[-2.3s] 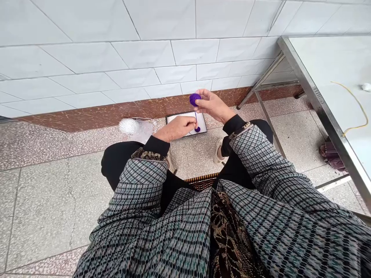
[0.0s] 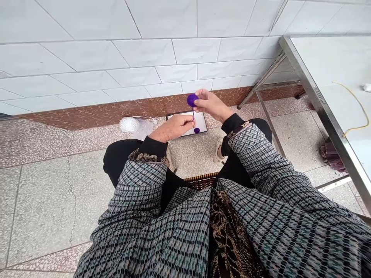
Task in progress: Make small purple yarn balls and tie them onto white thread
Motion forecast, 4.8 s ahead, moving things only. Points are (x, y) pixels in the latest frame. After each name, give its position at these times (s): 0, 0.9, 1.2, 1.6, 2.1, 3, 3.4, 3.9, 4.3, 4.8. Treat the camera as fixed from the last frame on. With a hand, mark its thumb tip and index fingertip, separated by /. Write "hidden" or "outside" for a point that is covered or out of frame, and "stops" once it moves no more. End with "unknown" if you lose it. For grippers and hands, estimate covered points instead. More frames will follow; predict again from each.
large purple yarn ball: (192, 100) (194, 114) (194, 129) (190, 111) (193, 131) (193, 121) (197, 118) (194, 112) (195, 117) (196, 105)
left hand: (194, 124)/(190, 129) (196, 127)/(193, 134) (187, 125)/(181, 132) (197, 133)/(195, 138) (186, 124)/(182, 130) (188, 122)/(186, 128) (196, 130)/(194, 135) (191, 126)/(191, 130) (192, 128)/(192, 133) (191, 124)/(191, 129)
right hand: (187, 102)/(195, 95) (193, 118)/(194, 111) (198, 134)/(192, 127) (187, 113)/(188, 106) (195, 134)/(189, 126) (193, 124)/(190, 116) (195, 122)/(196, 114) (193, 116)/(191, 106) (197, 123)/(195, 114) (194, 106)/(196, 103)

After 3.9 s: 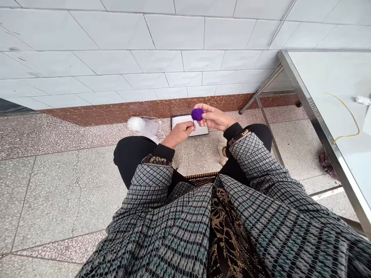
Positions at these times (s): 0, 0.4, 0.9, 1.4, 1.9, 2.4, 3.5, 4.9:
large purple yarn ball: (197, 114) (198, 119) (199, 108) (196, 133) (192, 125) (191, 123) (196, 130) (199, 128)
left hand: (193, 127)/(193, 131) (194, 129)/(194, 133) (193, 126)/(193, 130) (189, 124)/(189, 128) (188, 122)/(189, 126) (187, 121)/(187, 125) (192, 125)/(189, 130) (194, 129)/(190, 133)
right hand: (196, 118)/(194, 109) (199, 125)/(197, 117) (197, 109)/(199, 106) (202, 137)/(194, 132) (194, 130)/(192, 123) (192, 128)/(191, 121) (197, 132)/(194, 126) (200, 132)/(198, 125)

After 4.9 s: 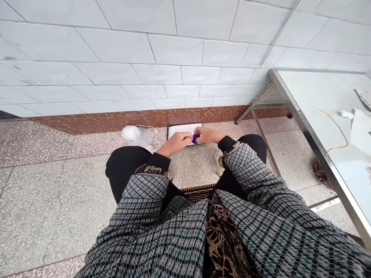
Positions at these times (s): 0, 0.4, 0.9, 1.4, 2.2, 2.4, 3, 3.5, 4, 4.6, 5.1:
large purple yarn ball: (196, 138) (195, 123) (197, 121) (199, 118) (202, 113) (196, 126) (199, 121) (197, 137) (197, 121) (199, 117) (195, 142)
right hand: (197, 141)/(195, 135) (195, 125)/(195, 118) (195, 121)/(196, 118) (195, 123)/(198, 117) (197, 113)/(201, 111) (195, 129)/(197, 122) (194, 122)/(197, 117) (197, 140)/(195, 134) (194, 123)/(196, 116) (195, 119)/(198, 114) (197, 147)/(194, 140)

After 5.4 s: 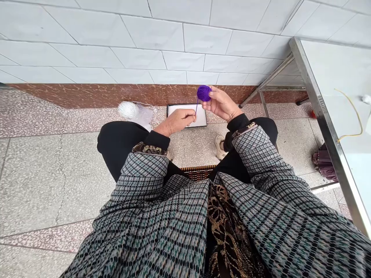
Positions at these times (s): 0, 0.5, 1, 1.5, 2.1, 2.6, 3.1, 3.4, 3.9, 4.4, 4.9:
large purple yarn ball: (203, 93) (198, 125) (200, 109) (205, 91) (198, 124) (201, 101) (199, 125) (208, 88) (199, 125) (201, 100) (198, 112)
left hand: (194, 118)/(192, 124) (191, 118)/(189, 122) (196, 124)/(195, 128) (193, 121)/(194, 126) (190, 119)/(190, 124) (196, 125)/(195, 129) (190, 120)/(189, 124) (191, 118)/(191, 123) (188, 116)/(187, 121) (196, 128)/(194, 132) (188, 116)/(187, 121)
right hand: (197, 95)/(202, 92) (200, 130)/(197, 122) (198, 111)/(201, 104) (197, 90)/(200, 88) (200, 130)/(194, 123) (194, 101)/(202, 97) (199, 130)/(195, 123) (203, 84)/(205, 85) (201, 131)/(196, 123) (196, 101)/(203, 96) (196, 115)/(197, 106)

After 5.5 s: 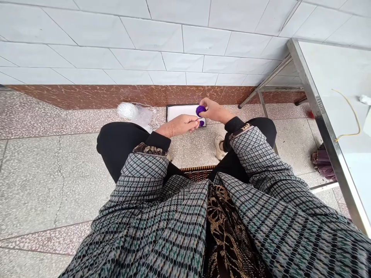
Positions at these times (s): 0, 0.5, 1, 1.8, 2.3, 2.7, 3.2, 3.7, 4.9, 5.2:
large purple yarn ball: (201, 110) (200, 98) (196, 121) (197, 124) (199, 110) (203, 93) (196, 124) (198, 117) (201, 92) (197, 120)
left hand: (197, 124)/(194, 129) (198, 123)/(197, 129) (190, 114)/(187, 119) (189, 111)/(186, 117) (197, 123)/(194, 127) (192, 115)/(189, 121) (188, 112)/(185, 118) (192, 116)/(190, 121) (194, 119)/(192, 124) (192, 117)/(189, 122)
right hand: (201, 115)/(200, 108) (195, 99)/(201, 94) (198, 125)/(194, 117) (198, 127)/(194, 119) (196, 114)/(199, 106) (200, 95)/(203, 89) (198, 129)/(194, 120) (198, 121)/(196, 115) (196, 95)/(200, 90) (196, 123)/(195, 115)

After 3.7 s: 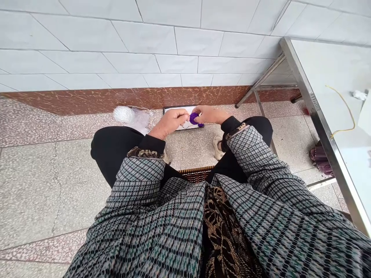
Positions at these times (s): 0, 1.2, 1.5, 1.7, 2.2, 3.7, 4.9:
large purple yarn ball: (194, 118) (196, 93) (193, 121) (193, 112) (193, 124) (191, 119) (195, 114)
left hand: (188, 117)/(187, 122) (190, 120)/(189, 125) (188, 118)/(185, 123) (184, 112)/(181, 118) (186, 117)/(184, 122) (184, 114)/(182, 120) (192, 125)/(191, 130)
right hand: (195, 122)/(193, 116) (191, 96)/(195, 91) (192, 125)/(191, 117) (191, 115)/(190, 106) (195, 129)/(190, 121) (192, 124)/(188, 114) (195, 119)/(193, 111)

